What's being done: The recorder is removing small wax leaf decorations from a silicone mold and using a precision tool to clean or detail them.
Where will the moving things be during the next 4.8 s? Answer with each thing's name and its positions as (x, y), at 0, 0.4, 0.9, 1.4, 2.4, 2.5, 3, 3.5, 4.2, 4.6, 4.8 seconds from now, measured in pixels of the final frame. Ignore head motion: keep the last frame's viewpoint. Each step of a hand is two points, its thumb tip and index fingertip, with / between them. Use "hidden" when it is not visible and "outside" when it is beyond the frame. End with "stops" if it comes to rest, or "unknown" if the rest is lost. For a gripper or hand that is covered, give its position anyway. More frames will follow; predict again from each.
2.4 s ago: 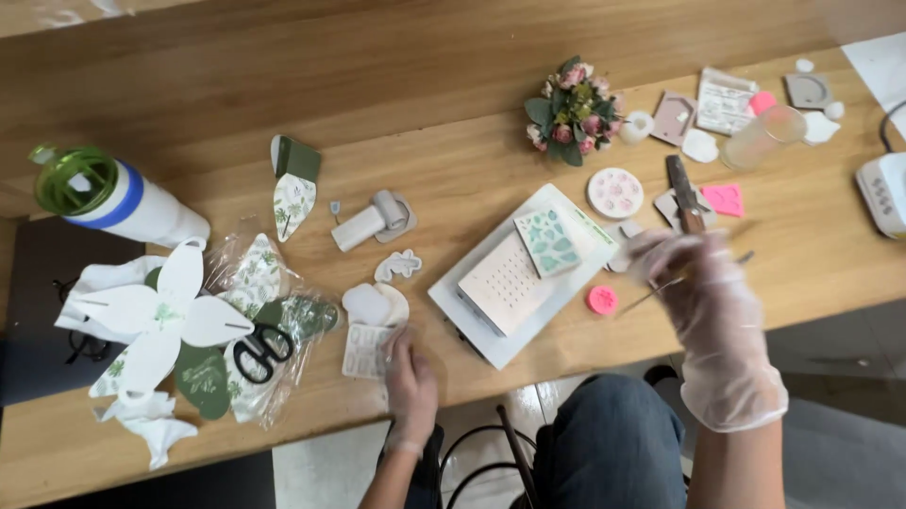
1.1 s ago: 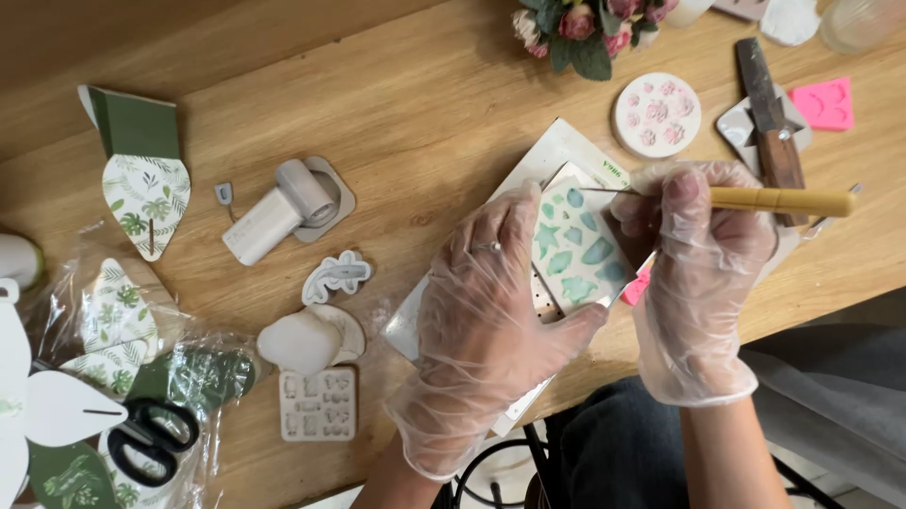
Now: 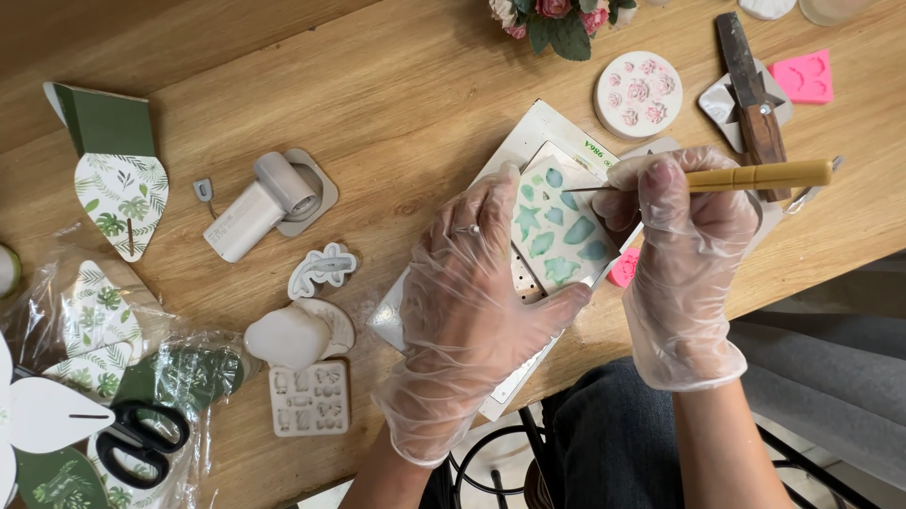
wooden-handled needle tool: (708, 180) (708, 173) (713, 172) (722, 180) (716, 186) (712, 193) (714, 200) (708, 204) (723, 206) (717, 205) (734, 210)
right hand: (658, 167)/(658, 176) (658, 161)/(654, 166) (660, 161)/(664, 166) (676, 165)/(666, 179) (684, 167)/(660, 184) (676, 172)/(660, 181) (683, 180)/(672, 184) (667, 181)/(666, 188) (683, 185)/(696, 200) (666, 184)/(681, 194) (686, 188)/(691, 201)

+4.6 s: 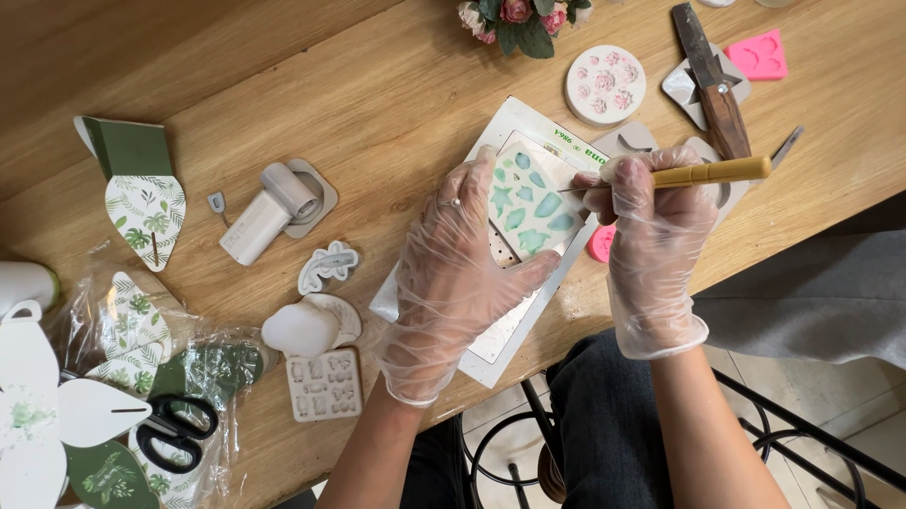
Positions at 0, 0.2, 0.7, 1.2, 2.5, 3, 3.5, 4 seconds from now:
wooden-handled needle tool: (671, 177) (683, 180) (680, 192) (672, 189) (665, 195) (716, 181) (669, 191) (640, 199)
small green wax leaf: (548, 205) (545, 206) (546, 200) (546, 201) (544, 200) (544, 201) (519, 190) (520, 189)
left hand: (553, 258)/(485, 148) (552, 256)/(484, 149) (555, 252)/(486, 156) (559, 253)/(484, 156) (561, 248)/(483, 152) (490, 253)/(532, 128) (549, 242)/(488, 153) (548, 239)/(489, 159)
right hand: (625, 162)/(640, 171) (640, 163)/(648, 175) (631, 173)/(645, 187) (625, 170)/(642, 179) (608, 180)/(633, 188) (689, 157)/(685, 173) (632, 173)/(642, 178) (584, 185)/(603, 191)

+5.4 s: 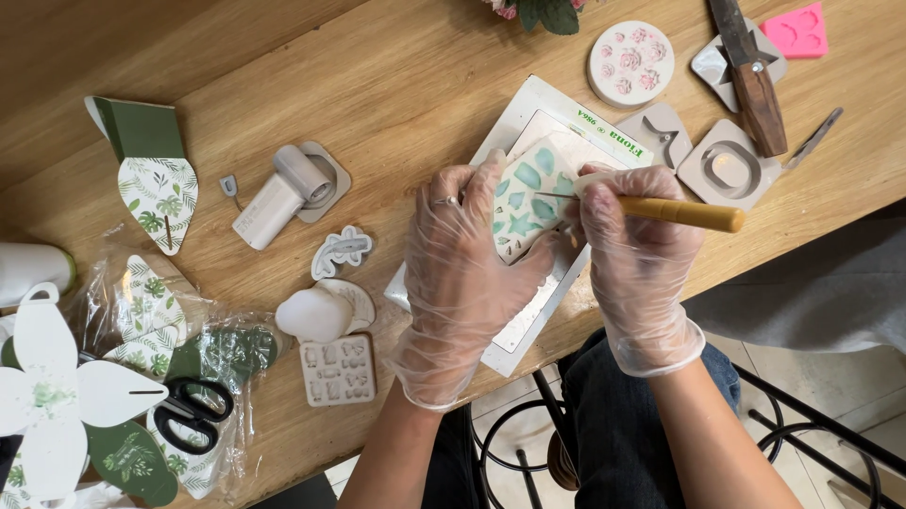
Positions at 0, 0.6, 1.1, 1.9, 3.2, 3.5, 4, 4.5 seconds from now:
silicone leaf mold: (532, 199) (539, 193) (553, 207) (553, 206) (554, 206) (555, 210) (554, 205) (535, 198)
wooden-handled needle tool: (646, 208) (682, 184) (645, 209) (630, 216) (661, 201) (680, 170) (638, 192) (674, 196)
small green wax leaf: (527, 175) (522, 172) (539, 184) (540, 185) (541, 184) (544, 189) (557, 196) (523, 175)
left hand: (550, 235)/(498, 150) (573, 226)/(502, 164) (594, 251)/(515, 178) (582, 250)/(513, 171) (586, 244)/(516, 182) (573, 256)/(519, 174) (554, 224)/(538, 155) (504, 185)/(516, 129)
right hand: (585, 195)/(601, 196) (626, 171)/(644, 174) (582, 196)/(596, 200) (569, 205)/(580, 206) (608, 187)/(626, 187) (649, 151)/(638, 144) (596, 172)/(599, 162) (647, 170)/(657, 172)

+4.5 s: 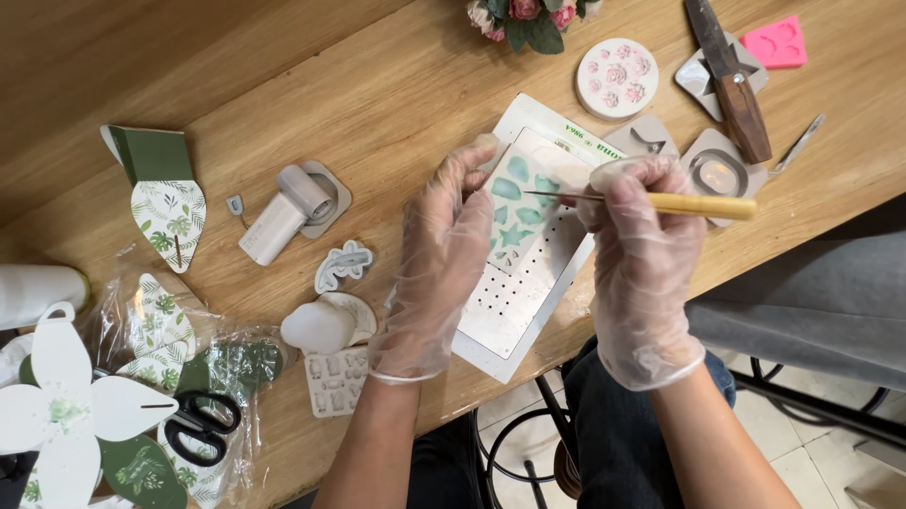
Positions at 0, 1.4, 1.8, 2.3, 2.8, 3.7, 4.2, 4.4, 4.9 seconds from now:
wooden-handled needle tool: (648, 202) (622, 203) (630, 202) stops
left hand: (487, 198)/(496, 144) (482, 172)/(495, 136) (478, 169)/(493, 136) (483, 177)/(487, 136) (479, 178)/(489, 138) (477, 180)/(480, 129) (475, 180)/(470, 125) (475, 181)/(470, 127) (480, 181)/(477, 130)
right hand: (619, 178)/(631, 179) (582, 187)/(612, 195) (597, 184)/(621, 190) (596, 181)/(625, 190) (589, 184)/(613, 193) (594, 182)/(618, 189) stops

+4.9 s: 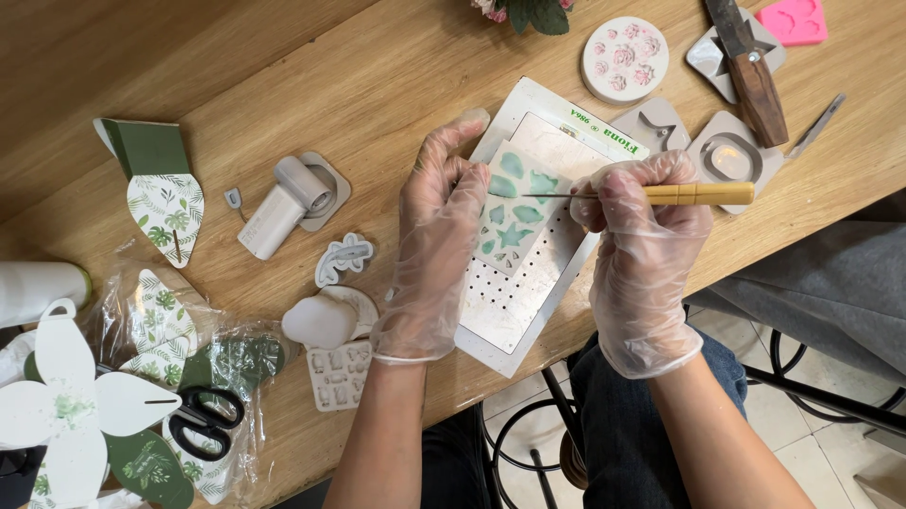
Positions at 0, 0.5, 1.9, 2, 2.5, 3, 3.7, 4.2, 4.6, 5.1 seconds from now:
wooden-handled needle tool: (646, 194) (637, 191) (624, 196) (624, 196) (657, 190) (634, 209) (657, 212) (730, 109) (682, 139) (683, 173)
small green wax leaf: (503, 185) (503, 186) (505, 194) (505, 194) (510, 197) (538, 215) (560, 220) (654, 135) (622, 167) (623, 176)
left hand: (485, 171)/(481, 116) (486, 171)/(494, 134) (517, 207)/(494, 161) (515, 209)/(499, 159) (511, 213)/(509, 192) (523, 230)/(544, 213) (461, 246)/(448, 216) (415, 281)/(403, 251) (413, 287)/(404, 255) (417, 281)/(409, 248)
right hand: (610, 173)/(633, 183) (600, 174)/(621, 183) (586, 184)/(608, 184) (587, 187)/(609, 188) (634, 169)/(650, 178) (595, 185)/(581, 183) (606, 211)/(600, 179) (667, 109)/(686, 89) (627, 158)/(642, 127) (644, 163)/(642, 145)

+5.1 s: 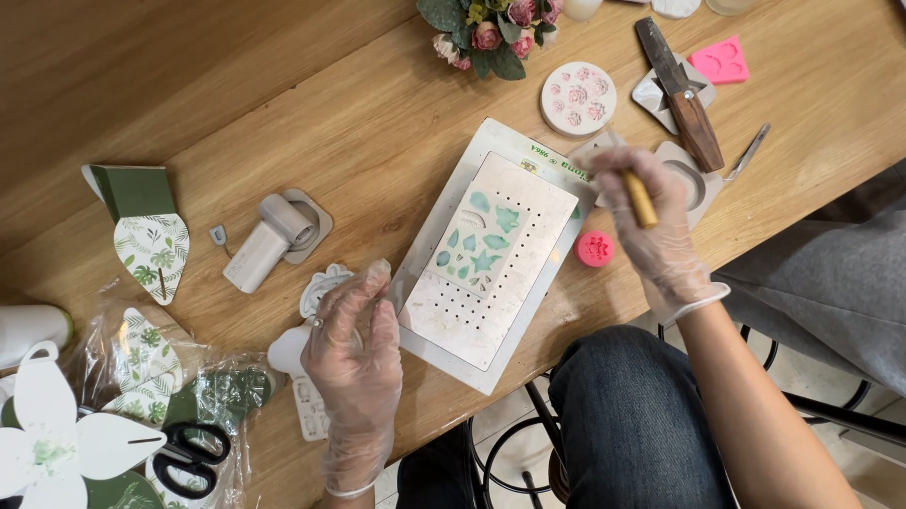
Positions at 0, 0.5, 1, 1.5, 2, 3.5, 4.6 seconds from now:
wooden-handled needle tool: (633, 187) (727, 220) (606, 222) (589, 217) (584, 223) (583, 219) (582, 210)
left hand: (390, 304)/(379, 273) (475, 251)/(422, 190) (509, 262)/(448, 193) (475, 238)/(453, 185) (453, 210)/(469, 214) (451, 190)/(466, 225) (455, 193)/(451, 233)
right hand: (597, 180)/(593, 163) (725, 185)/(720, 196) (597, 205)/(604, 209) (566, 208)/(575, 207) (559, 214)/(579, 217) (553, 208)/(573, 210) (550, 197)/(572, 200)

